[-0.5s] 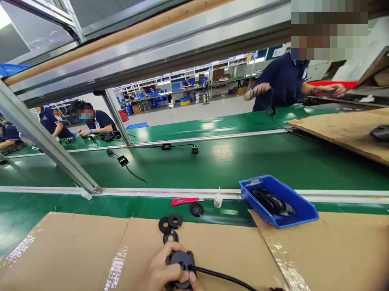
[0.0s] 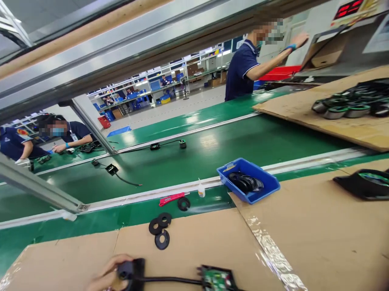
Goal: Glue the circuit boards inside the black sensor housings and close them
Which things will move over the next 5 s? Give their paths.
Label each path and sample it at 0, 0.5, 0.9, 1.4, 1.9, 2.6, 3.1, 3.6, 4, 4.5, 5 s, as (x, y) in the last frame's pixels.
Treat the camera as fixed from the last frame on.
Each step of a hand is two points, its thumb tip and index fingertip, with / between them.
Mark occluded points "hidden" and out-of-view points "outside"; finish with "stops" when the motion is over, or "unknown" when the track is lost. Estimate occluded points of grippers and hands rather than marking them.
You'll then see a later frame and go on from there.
black sensor housing with cable and circuit box: (132, 272) (65, 257) stops
black sensor housing with cable and circuit box: (365, 184) (365, 184) (365, 184) (365, 184) (365, 184) (365, 184) (365, 184) (333, 192) (200, 254) (177, 266) (176, 284)
bunch of black slotted ring caps: (163, 225) (163, 225) (164, 228) (148, 221) (176, 233) (249, 153) hidden hidden hidden hidden hidden
left hand: outside (104, 244)/(106, 230) (164, 219)/(164, 212) (139, 211)/(148, 209) (172, 242)/(172, 221) (183, 238)/(185, 220) unknown

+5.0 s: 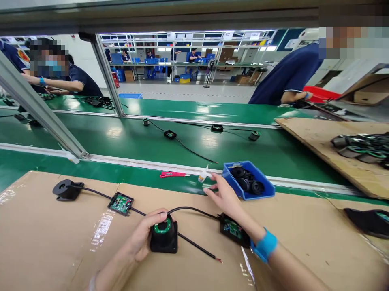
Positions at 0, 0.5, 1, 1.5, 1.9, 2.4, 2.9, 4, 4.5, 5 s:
black sensor housing with cable and circuit box: (163, 234) (168, 220) (168, 226) (169, 226) stops
small white glue bottle: (203, 175) (215, 188) (211, 202) (214, 203) (210, 211) (207, 219) (206, 220) stops
left hand: (169, 212)/(172, 220) (179, 234)/(173, 207) (181, 234)/(174, 209) (181, 232)/(175, 209) (179, 231)/(177, 211) (176, 228)/(179, 213) stops
right hand: (205, 189)/(206, 177) (215, 185)/(209, 181) (216, 195)/(208, 196) (206, 203)/(206, 199) (201, 213)/(201, 208) (197, 223)/(198, 213) (196, 223)/(197, 215) stops

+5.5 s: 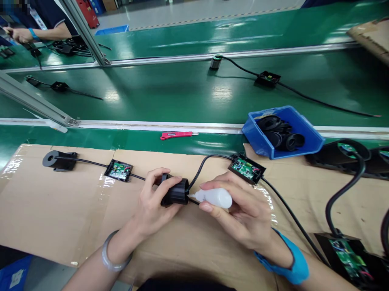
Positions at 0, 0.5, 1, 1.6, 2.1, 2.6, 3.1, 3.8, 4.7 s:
black sensor housing with cable and circuit box: (174, 191) (174, 191) (184, 202) (184, 205) (184, 203) (175, 167) (182, 176) (182, 177) (181, 181)
small white glue bottle: (214, 197) (214, 194) (229, 197) (212, 212) (218, 202) (238, 130) (211, 130) (214, 131) (214, 131)
left hand: (177, 194)/(180, 180) (177, 194)/(180, 180) (195, 216)/(182, 190) (202, 225)/(183, 194) (200, 225)/(181, 192) (184, 172)/(177, 155) (187, 179)/(182, 165) (186, 179)/(184, 163) (158, 151)/(171, 145)
right hand: (202, 199)/(201, 191) (202, 195)/(203, 189) (209, 198)/(215, 186) (197, 210)/(198, 202) (206, 202)/(205, 194) (220, 131)/(227, 123) (203, 127)/(204, 124) (234, 119)/(236, 116) (174, 170)/(176, 155)

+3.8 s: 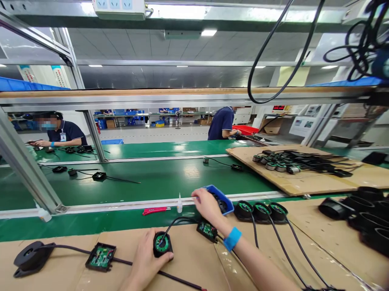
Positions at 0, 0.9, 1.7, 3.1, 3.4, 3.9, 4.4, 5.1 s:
black sensor housing with cable and circuit box: (162, 244) (162, 246) (164, 255) (167, 249) (167, 249) (166, 255) (170, 255) (168, 259)
black slotted ring cap: hidden (145, 227) (155, 247) (164, 251) (165, 251) (164, 256) (169, 255) (167, 259)
left hand: (167, 252)/(164, 234) (147, 218)/(154, 217) (155, 244)/(162, 236) (163, 258)/(171, 256) (162, 257)/(170, 259) (169, 262)/(171, 261) (176, 266)/(170, 240) (167, 244)/(173, 246)
right hand: (190, 196)/(192, 194) (157, 237)/(157, 223) (172, 261)/(170, 244) (183, 243)/(176, 245) (185, 243)/(177, 244) (184, 246)/(180, 247) (174, 257)/(165, 243) (172, 256)/(163, 255)

